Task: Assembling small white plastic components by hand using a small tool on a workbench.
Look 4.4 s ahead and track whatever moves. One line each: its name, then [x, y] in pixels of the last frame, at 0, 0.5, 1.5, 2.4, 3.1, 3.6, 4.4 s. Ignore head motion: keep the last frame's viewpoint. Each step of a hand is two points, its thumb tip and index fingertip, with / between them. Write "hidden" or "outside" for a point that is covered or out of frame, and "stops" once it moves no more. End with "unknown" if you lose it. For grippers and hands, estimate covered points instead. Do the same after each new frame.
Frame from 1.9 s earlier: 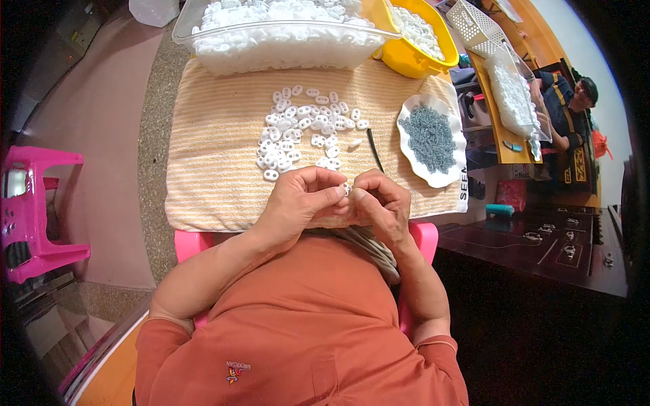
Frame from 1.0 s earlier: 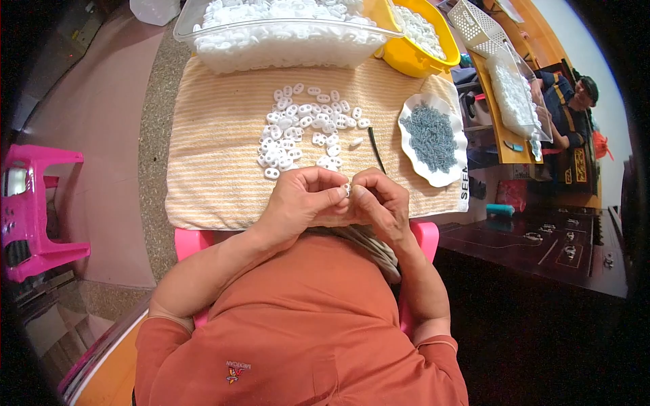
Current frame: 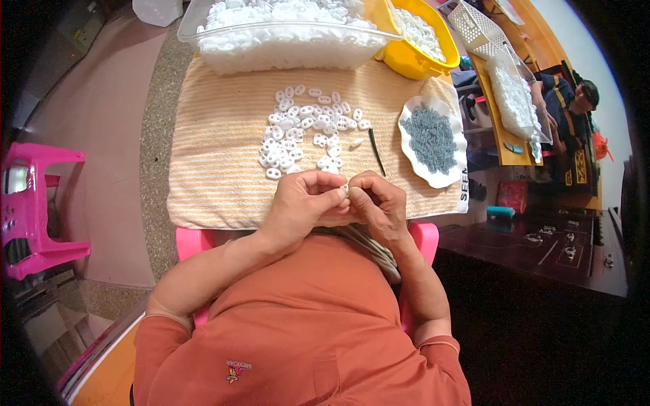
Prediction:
white oval two-hole plastic shell: [356, 142] [356, 142] [356, 142] [356, 142] [356, 142] [359, 152] [364, 167]
right hand: [352, 190]/[349, 193] [354, 187]/[349, 188] [355, 190]/[349, 185] [354, 187]/[350, 185] [368, 157]/[363, 150] [359, 150]/[362, 146] [365, 177]/[364, 157]

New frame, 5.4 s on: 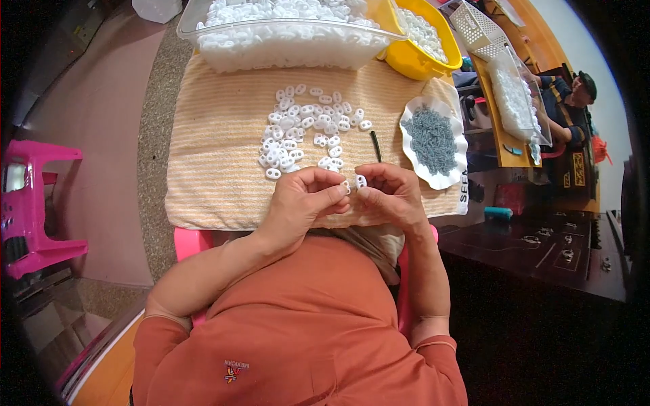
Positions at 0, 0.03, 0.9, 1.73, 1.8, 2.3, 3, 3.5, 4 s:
white oval two-hole plastic shell: [362, 182] [361, 182] [360, 184] [356, 188] [355, 189] [355, 191] stops
left hand: [341, 188]/[343, 182] [341, 188]/[343, 182] [343, 188]/[344, 183] [345, 189]/[346, 184] [345, 189]/[346, 185] [345, 191]/[345, 189] [346, 191]/[345, 190] [346, 191]/[347, 189] [346, 193]/[344, 196]
right hand: [362, 191]/[356, 169] [362, 192]/[356, 170] [361, 194]/[355, 173] [358, 198]/[351, 179] [358, 199]/[350, 179] [358, 201]/[350, 180] [357, 202]/[350, 181] [359, 202]/[351, 183] [355, 206]/[351, 188]

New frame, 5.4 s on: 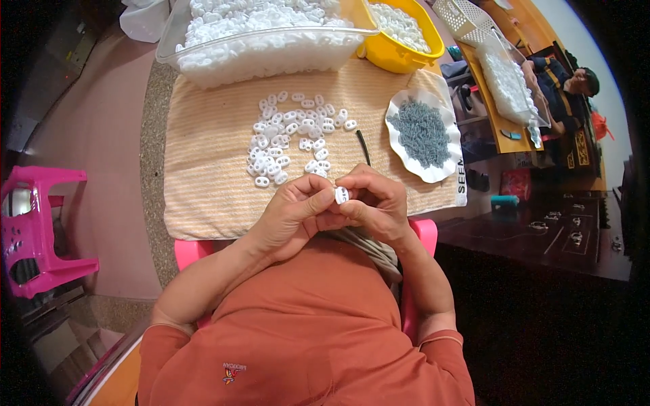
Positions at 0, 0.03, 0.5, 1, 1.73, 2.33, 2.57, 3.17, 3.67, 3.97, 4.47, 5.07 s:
white oval two-hole plastic shell: [341, 195] [341, 195] [340, 199] [337, 195] [336, 193] [340, 189] [335, 190] [342, 205] [332, 204] [324, 197] [334, 188] [334, 179]
left hand: [327, 189]/[332, 195] [327, 189]/[332, 195] [328, 193]/[332, 197] [324, 185]/[331, 191] [325, 184]/[331, 191] [328, 187]/[338, 188] [325, 187]/[333, 187] [332, 197]/[335, 199] [325, 200]/[326, 197] [322, 198]/[319, 189] [331, 187]/[330, 181] [330, 180]/[335, 169]
right hand: [341, 207]/[337, 185] [341, 207]/[337, 185] [338, 209]/[336, 189] [336, 208]/[336, 184] [332, 206]/[338, 184] [335, 201]/[343, 181] [333, 201]/[338, 183] [343, 213]/[352, 197] [497, 134]/[509, 129] [490, 139]/[509, 132] [490, 141]/[498, 136] [512, 126]/[516, 122]

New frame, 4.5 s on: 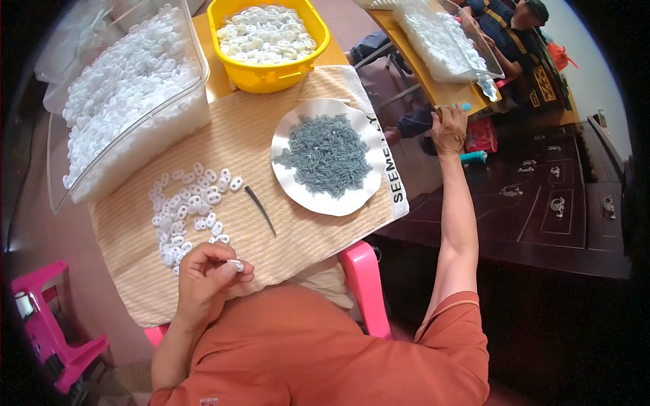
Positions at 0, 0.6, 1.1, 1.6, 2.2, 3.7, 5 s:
white oval two-hole plastic shell: [236, 265] [235, 252] [242, 256] [246, 258] [251, 262] [249, 258] [245, 257]
small knife with teal handle: [459, 107] [453, 105] [258, 274] [255, 279] [260, 281] [252, 281] [358, 241]
left hand: [232, 266]/[230, 258] [230, 256]/[234, 240] [238, 264]/[239, 247] [245, 266]/[245, 251] [250, 270]/[253, 254] [247, 263]/[251, 251] [240, 262]/[241, 254]
right hand: [435, 113]/[443, 106] [449, 106]/[454, 100] [283, 258]/[280, 248] [278, 265]/[277, 257] [282, 268]/[281, 261] [276, 271]/[280, 268] [387, 217]/[389, 210]

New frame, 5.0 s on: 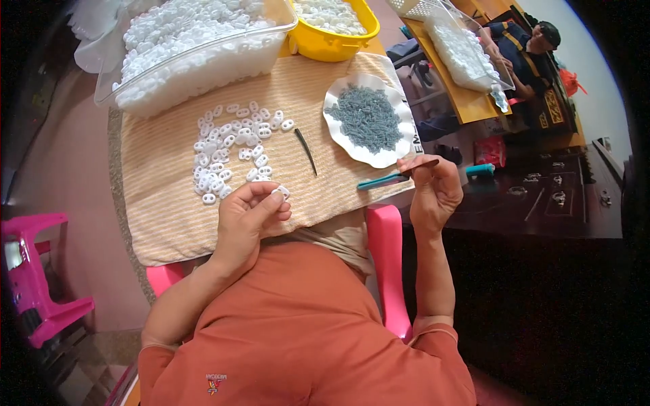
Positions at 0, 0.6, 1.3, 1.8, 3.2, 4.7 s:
white oval two-hole plastic shell: [282, 192] [279, 193] [280, 200] [287, 198] [291, 199] [305, 194]
small knife with teal handle: [396, 177] [384, 193] [466, 117] [471, 107] [455, 104] [455, 104]
left hand: [277, 196]/[278, 190] [274, 196]/[275, 190] [274, 201]/[275, 196] [279, 199]/[281, 194] [288, 202]/[292, 197] [285, 201]/[291, 194]
right hand: [418, 164]/[420, 159] [400, 194]/[399, 186] [473, 115]/[469, 118] [473, 105]/[477, 106] [299, 202]/[292, 192] [312, 196]/[304, 187]

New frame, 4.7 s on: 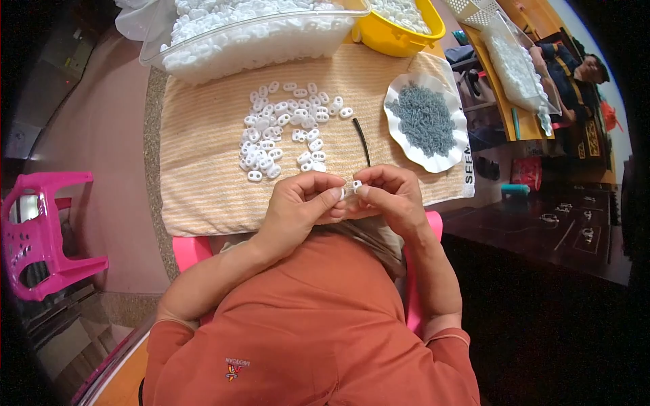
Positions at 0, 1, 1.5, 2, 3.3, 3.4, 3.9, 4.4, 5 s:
small white plastic insert piece: [343, 192] hidden hidden [332, 204] hidden hidden hidden hidden hidden
left hand: [336, 190]/[342, 183] [340, 192]/[343, 196] [337, 189]/[340, 195] [334, 185]/[341, 191] [337, 188]/[338, 199] [337, 188]/[340, 197] [334, 186]/[341, 194] [340, 190]/[344, 192] [344, 197]/[346, 200]
right hand: [363, 189]/[357, 179] [354, 193]/[349, 183] [352, 193]/[346, 182] [358, 187]/[349, 174] [350, 193]/[343, 181] [352, 191]/[343, 180] [357, 184]/[348, 171] [355, 190]/[343, 185] [359, 185]/[357, 183]

